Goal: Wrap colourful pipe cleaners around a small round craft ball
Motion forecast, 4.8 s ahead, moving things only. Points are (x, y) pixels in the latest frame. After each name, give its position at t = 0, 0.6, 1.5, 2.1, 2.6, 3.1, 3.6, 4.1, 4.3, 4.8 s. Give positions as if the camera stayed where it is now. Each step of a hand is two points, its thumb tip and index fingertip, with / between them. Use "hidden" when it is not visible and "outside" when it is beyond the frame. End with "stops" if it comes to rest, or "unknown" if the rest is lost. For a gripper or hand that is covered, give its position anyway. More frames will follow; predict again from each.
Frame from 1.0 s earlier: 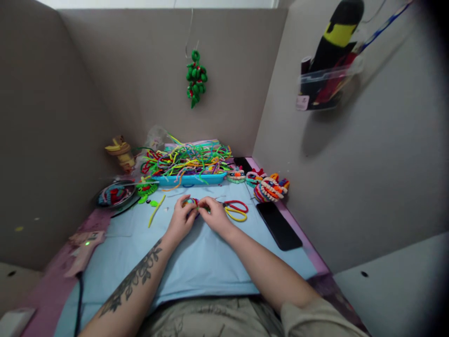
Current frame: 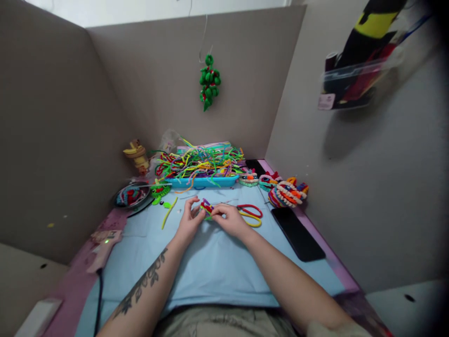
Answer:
long green pipe cleaner: (210, 217) (210, 220) (223, 224) (214, 212) (213, 211) (213, 211) (213, 211) hidden hidden hidden
left hand: (205, 210)/(200, 203) (206, 213)/(208, 211) (209, 212)/(209, 208) (212, 215)/(210, 206) (213, 215)/(211, 213) (209, 213)/(211, 212) (207, 212)/(207, 215) (207, 212)/(207, 215) stops
right hand: (213, 216)/(210, 219) (214, 218)/(210, 222) (214, 217)/(214, 219) (218, 210)/(214, 210) (214, 211)/(211, 214) (216, 211)/(214, 211) (215, 213)/(211, 211) (213, 213)/(206, 211) (215, 213)/(208, 212) (216, 211)/(212, 213)

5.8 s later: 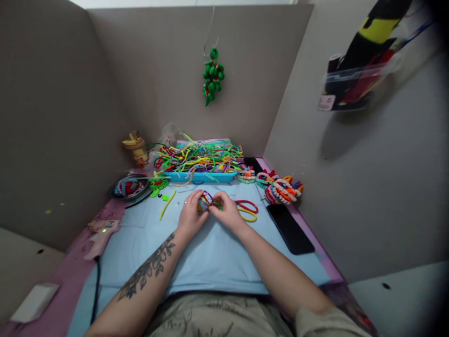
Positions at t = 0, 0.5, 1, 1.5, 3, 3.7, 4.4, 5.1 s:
multicoloured pipe cleaner craft ball: (205, 202) (203, 202) (206, 203) (206, 211) (205, 204) (207, 198) (212, 196) (210, 210)
long green pipe cleaner: (217, 204) (219, 206) (242, 219) (269, 234) (208, 189) (180, 200) (187, 201) (175, 208)
left hand: (206, 211)/(205, 193) (207, 209)/(203, 192) (208, 212)/(207, 192) (206, 220)/(213, 202) (210, 211)/(208, 196) (209, 208)/(203, 193) (201, 202)/(202, 204) (208, 208)/(208, 212)
right hand: (211, 207)/(213, 200) (214, 204)/(211, 202) (217, 204)/(214, 206) (215, 206)/(212, 208) (212, 203)/(213, 206) (212, 199)/(214, 203) (213, 205)/(215, 207) (215, 213)/(218, 215)

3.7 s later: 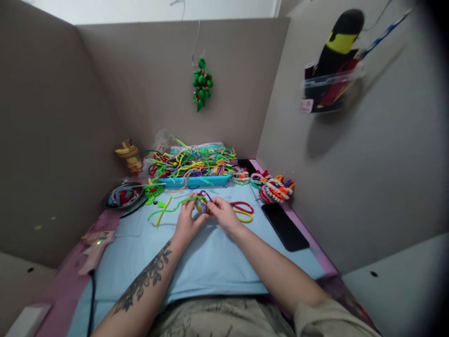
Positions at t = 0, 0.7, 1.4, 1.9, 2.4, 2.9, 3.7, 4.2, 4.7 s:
multicoloured pipe cleaner craft ball: (203, 202) (208, 200) (206, 213) (204, 208) (203, 208) (204, 209) (202, 208) (202, 208) (203, 212)
long green pipe cleaner: (175, 206) (183, 207) (171, 214) (172, 215) (173, 216) (173, 216) (171, 216) stops
left hand: (205, 212)/(199, 197) (197, 207)/(198, 209) (204, 212)/(204, 216) (202, 208)/(202, 212) (202, 207)/(202, 212) (203, 208)/(203, 212) (199, 204)/(200, 208) stops
right hand: (208, 202)/(209, 206) (209, 209)/(211, 210) (211, 217)/(214, 218) (206, 213)/(207, 212) (205, 212)/(206, 211) (207, 211)/(208, 211) (205, 214)/(203, 208) (206, 214)/(204, 209) (208, 211)/(206, 207)

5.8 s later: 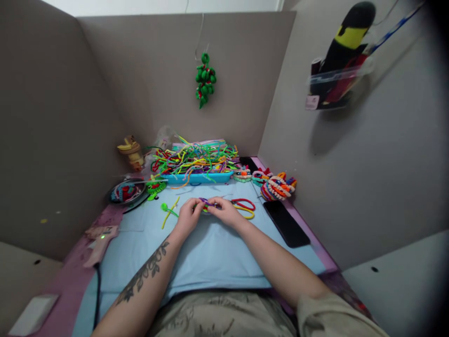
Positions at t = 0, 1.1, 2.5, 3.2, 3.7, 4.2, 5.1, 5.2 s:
multicoloured pipe cleaner craft ball: (206, 205) (205, 203) (218, 193) (214, 197) (214, 199) (211, 199) (208, 205) (209, 205)
long green pipe cleaner: (173, 213) (174, 215) (198, 200) (186, 203) (204, 207) (205, 207) (209, 210) (208, 211)
left hand: (202, 203)/(203, 207) (201, 201)/(203, 205) (196, 202)/(198, 208) (173, 192)/(176, 192) (200, 209)/(202, 210) (200, 209)/(202, 213) (207, 208)/(209, 208) (208, 207)/(209, 208)
right hand: (208, 209)/(208, 205) (207, 208)/(204, 204) (221, 193)/(219, 193) (218, 198)/(217, 198) (215, 201)/(214, 202) (213, 202)/(212, 202) stops

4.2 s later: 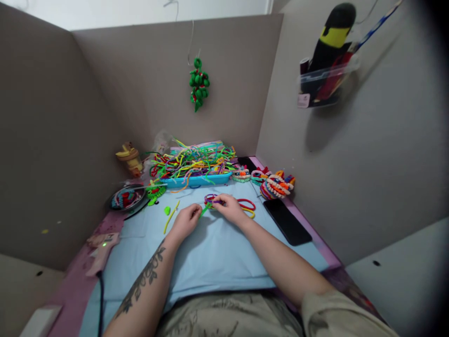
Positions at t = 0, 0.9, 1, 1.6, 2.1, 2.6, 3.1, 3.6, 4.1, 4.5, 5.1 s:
multicoloured pipe cleaner craft ball: (211, 201) (207, 207) (209, 207) (210, 209) (209, 211) (211, 212) (210, 214) (206, 202) stops
long green pipe cleaner: (205, 210) (209, 213) (208, 214) (202, 224) (202, 229) (217, 199) (222, 193) (212, 189) (212, 193) (206, 192) (207, 199)
left hand: (200, 212)/(202, 215) (208, 210)/(209, 211) (208, 209)/(209, 210) (209, 207)/(208, 211) (208, 207)/(208, 212) (205, 208)/(206, 213) (206, 208)/(205, 213) (201, 205)/(202, 207) stops
right hand: (213, 204)/(212, 204) (211, 207)/(209, 207) (211, 207)/(210, 204) (213, 205)/(213, 207) (213, 206)/(213, 208) (225, 194)/(225, 196) (234, 184)/(235, 185) (202, 208)/(204, 208) (201, 209)/(202, 209) (201, 210)/(202, 212) (203, 207)/(208, 213)

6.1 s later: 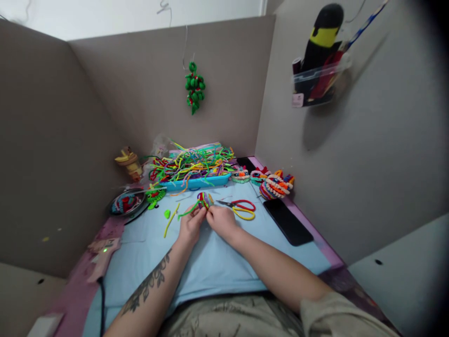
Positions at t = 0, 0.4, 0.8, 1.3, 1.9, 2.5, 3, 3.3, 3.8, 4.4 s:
multicoloured pipe cleaner craft ball: (204, 200) (208, 207) (217, 213) (216, 214) (211, 211) (210, 209) (214, 202) (210, 210) (208, 214) (215, 200)
long green pipe cleaner: (191, 211) (207, 211) (228, 193) (235, 188) (238, 190) (209, 262) (178, 232) (172, 220) (173, 220) (187, 204)
left hand: (206, 209)/(204, 205) (207, 212)/(205, 208) (213, 217)/(211, 211) (213, 216)/(212, 214) (210, 212)/(207, 213) (208, 214)/(207, 209) (205, 212)/(208, 209) (200, 206)/(198, 202) (202, 208)/(200, 205) (206, 212)/(206, 210)
right hand: (208, 212)/(209, 217) (209, 210)/(204, 202) (230, 187)/(232, 194) (237, 182)/(239, 188) (240, 186)/(242, 192) (215, 214)/(210, 209) (217, 205)/(216, 208) (215, 208)/(217, 209) (211, 210)/(216, 211) (218, 201)/(218, 203)

